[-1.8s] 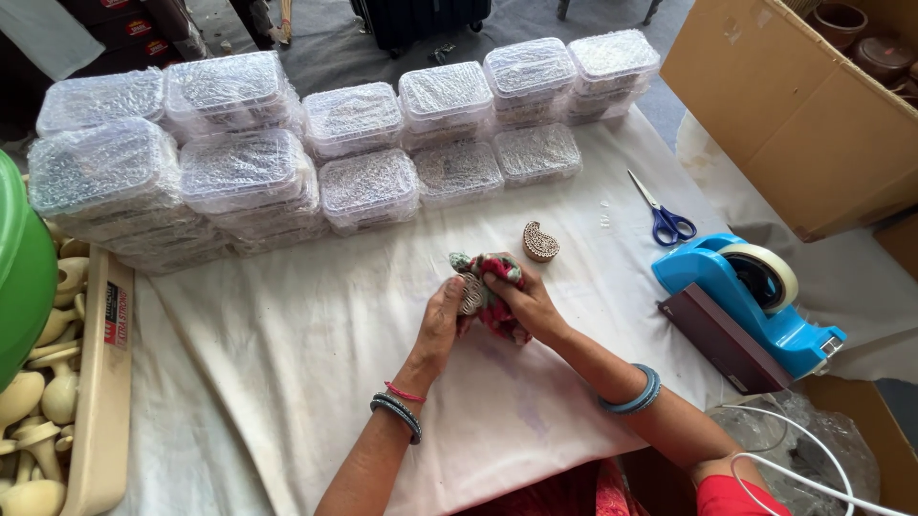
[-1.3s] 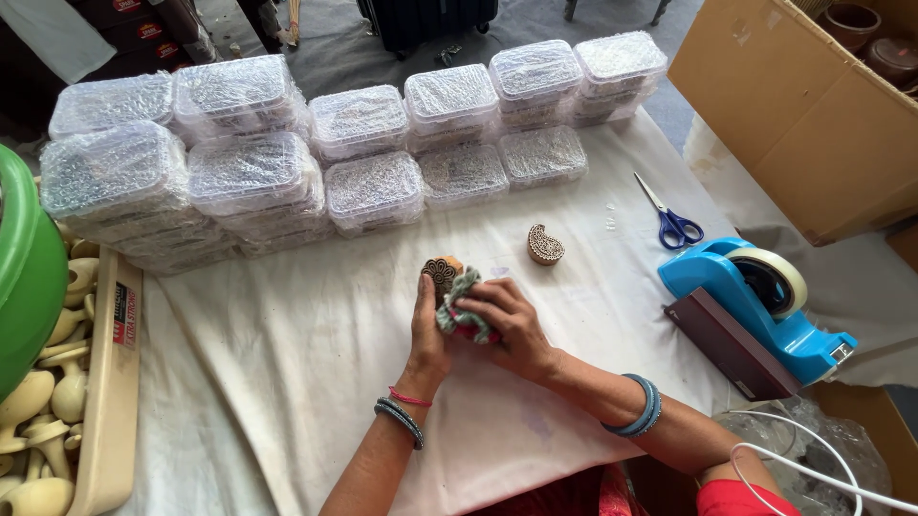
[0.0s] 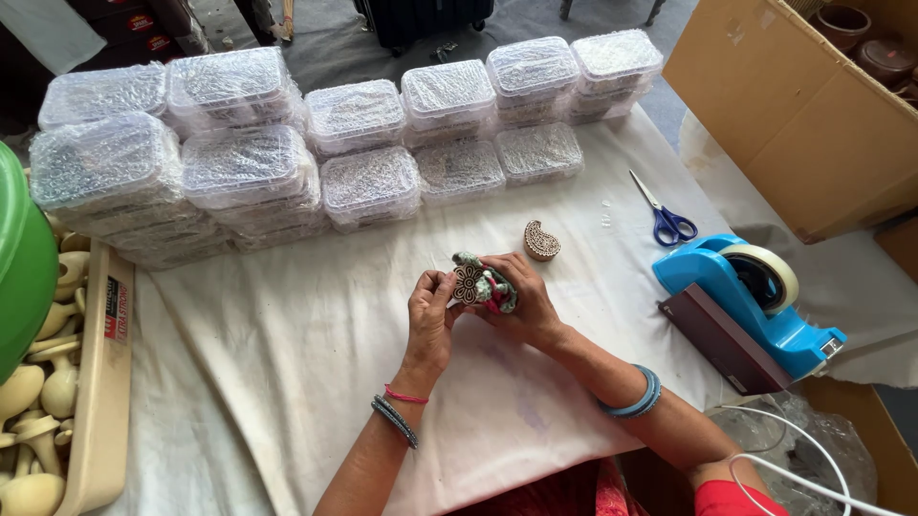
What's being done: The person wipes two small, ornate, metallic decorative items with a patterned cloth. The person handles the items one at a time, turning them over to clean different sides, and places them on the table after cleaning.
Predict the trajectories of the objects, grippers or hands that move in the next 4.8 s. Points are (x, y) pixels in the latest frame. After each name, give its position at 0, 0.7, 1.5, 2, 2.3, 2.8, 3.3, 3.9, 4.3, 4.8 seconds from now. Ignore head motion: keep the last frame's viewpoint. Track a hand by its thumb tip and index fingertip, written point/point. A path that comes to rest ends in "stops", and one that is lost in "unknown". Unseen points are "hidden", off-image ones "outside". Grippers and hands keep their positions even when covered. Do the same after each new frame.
flower-shaped carved printing block: (466, 284) (461, 271) (465, 272) (467, 273) (455, 276) (456, 279) (448, 286) (455, 278) (444, 277) (452, 284)
red and green patterned cloth: (492, 288) (486, 289) (491, 285) (501, 288) (490, 294) (481, 286) (468, 286) (504, 283) (466, 296) (473, 288)
left hand: (449, 276)/(447, 278) (466, 284)/(459, 258) (469, 290)/(462, 258) (477, 296)/(462, 257) (473, 295)/(449, 264) (474, 297)/(443, 259) (465, 301)/(428, 246) (474, 295)/(427, 242) (460, 299)/(428, 244) (468, 300)/(435, 247)
right hand: (469, 310)/(479, 258) (472, 305)/(482, 249) (476, 300)/(481, 250) (483, 297)/(494, 262) (480, 308)/(480, 272) (475, 302)/(474, 264) (472, 318)/(455, 281) (490, 286)/(486, 262) (476, 326)/(454, 294) (478, 313)/(459, 284)

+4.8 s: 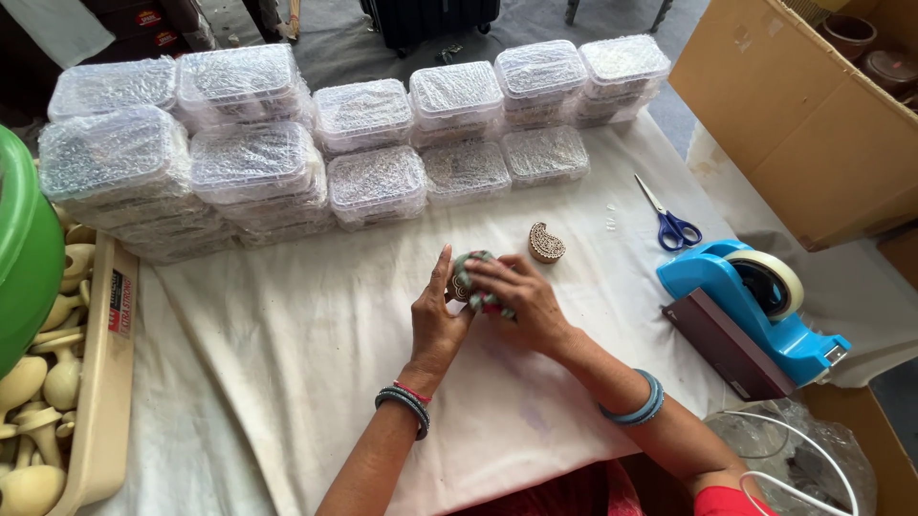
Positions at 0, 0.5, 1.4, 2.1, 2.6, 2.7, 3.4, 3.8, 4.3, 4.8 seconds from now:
flower-shaped carved printing block: (460, 281) (456, 277) (479, 268) (476, 279) (475, 274) (480, 276) (482, 271) (469, 269) (483, 273) (477, 270)
red and green patterned cloth: (482, 285) (505, 291) stops
left hand: (476, 297)/(445, 243) (478, 290)/(447, 249) (485, 294)/(462, 258) (460, 275)/(467, 263) (477, 284)/(459, 273) (466, 280)/(459, 268) (480, 287)/(465, 266) (476, 285)/(454, 245) (492, 296)/(471, 250) (490, 293)/(466, 250)
right hand: (487, 310)/(468, 280) (489, 292)/(486, 265) (489, 287)/(497, 254) (481, 303)/(487, 254) (479, 307)/(489, 254) (484, 303)/(492, 254) (482, 300)/(498, 254) (490, 297)/(498, 260) (489, 299)/(499, 252) (496, 296)/(501, 263)

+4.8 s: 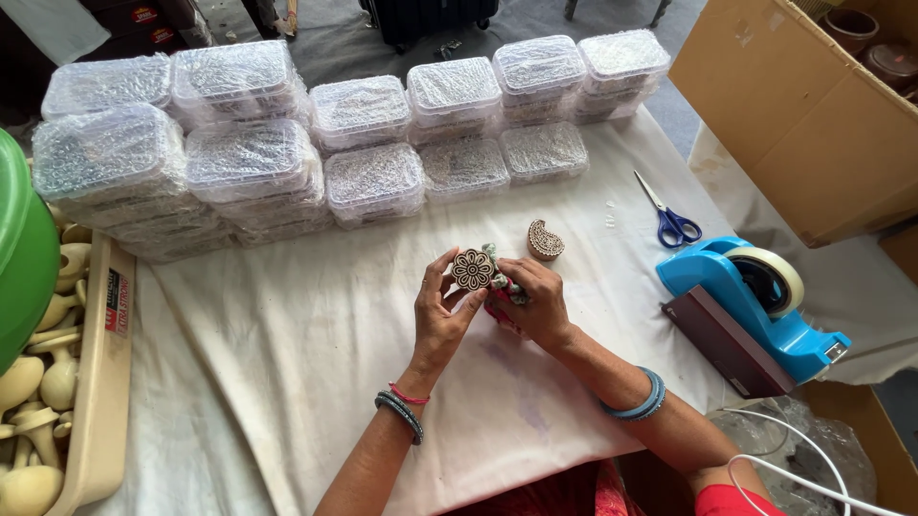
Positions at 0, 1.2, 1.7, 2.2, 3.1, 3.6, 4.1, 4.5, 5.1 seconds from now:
flower-shaped carved printing block: (473, 269) hidden (451, 274) (457, 275) (467, 277) (459, 270) (472, 276) (446, 265) (465, 279)
red and green patterned cloth: (502, 291) (465, 273) (470, 279) (470, 269) (494, 293) (488, 298) (502, 311) (496, 305) (483, 285)
left hand: (486, 292)/(462, 249) (441, 276)/(468, 276) (430, 271)/(455, 272) (460, 280)/(465, 259) (475, 289)/(466, 257) (470, 286)/(460, 256) (482, 297)/(464, 249) (467, 283)/(432, 236) (480, 302)/(448, 242)
right hand: (492, 295)/(497, 262) (476, 317)/(460, 287) (493, 303)/(483, 295) (482, 301)/(472, 268) (491, 282)/(485, 263) (485, 286)/(476, 263) (498, 264)/(482, 266) (498, 274)/(493, 274) (490, 296)/(480, 274)

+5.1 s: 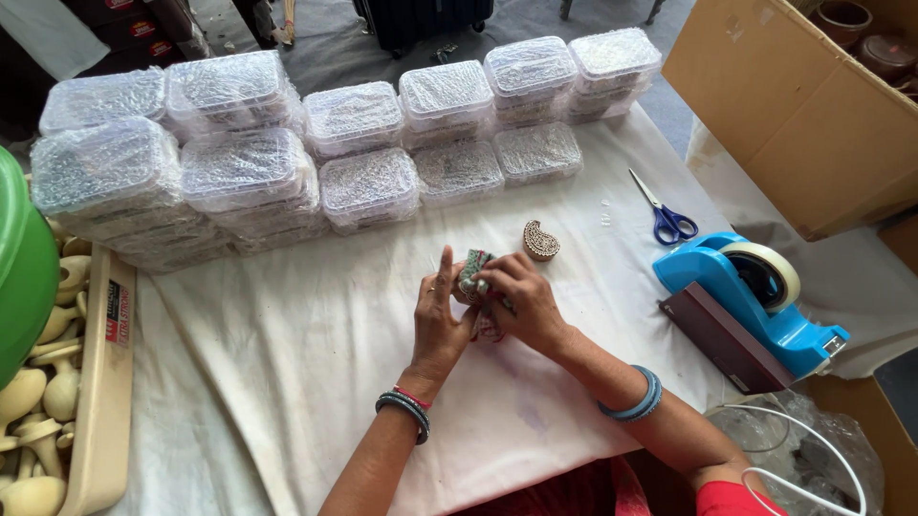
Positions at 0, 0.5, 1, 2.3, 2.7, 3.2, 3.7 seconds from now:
flower-shaped carved printing block: (462, 282) (454, 276) (459, 279) (555, 225) stops
red and green patterned cloth: (480, 288) (476, 292) (484, 285) (517, 348) (517, 348) (517, 348) (577, 316)
left hand: (478, 305)/(444, 246) (466, 296)/(420, 239) (474, 297)/(433, 240) (512, 292)/(492, 241) (504, 304)/(490, 265) (481, 296)/(475, 258) (462, 290)/(455, 258)
right hand: (488, 298)/(477, 277) (489, 314)/(475, 295) (488, 309)/(478, 289) (532, 245)/(546, 203) (552, 232)/(562, 200) (517, 340)/(500, 314) (568, 326)/(555, 310)

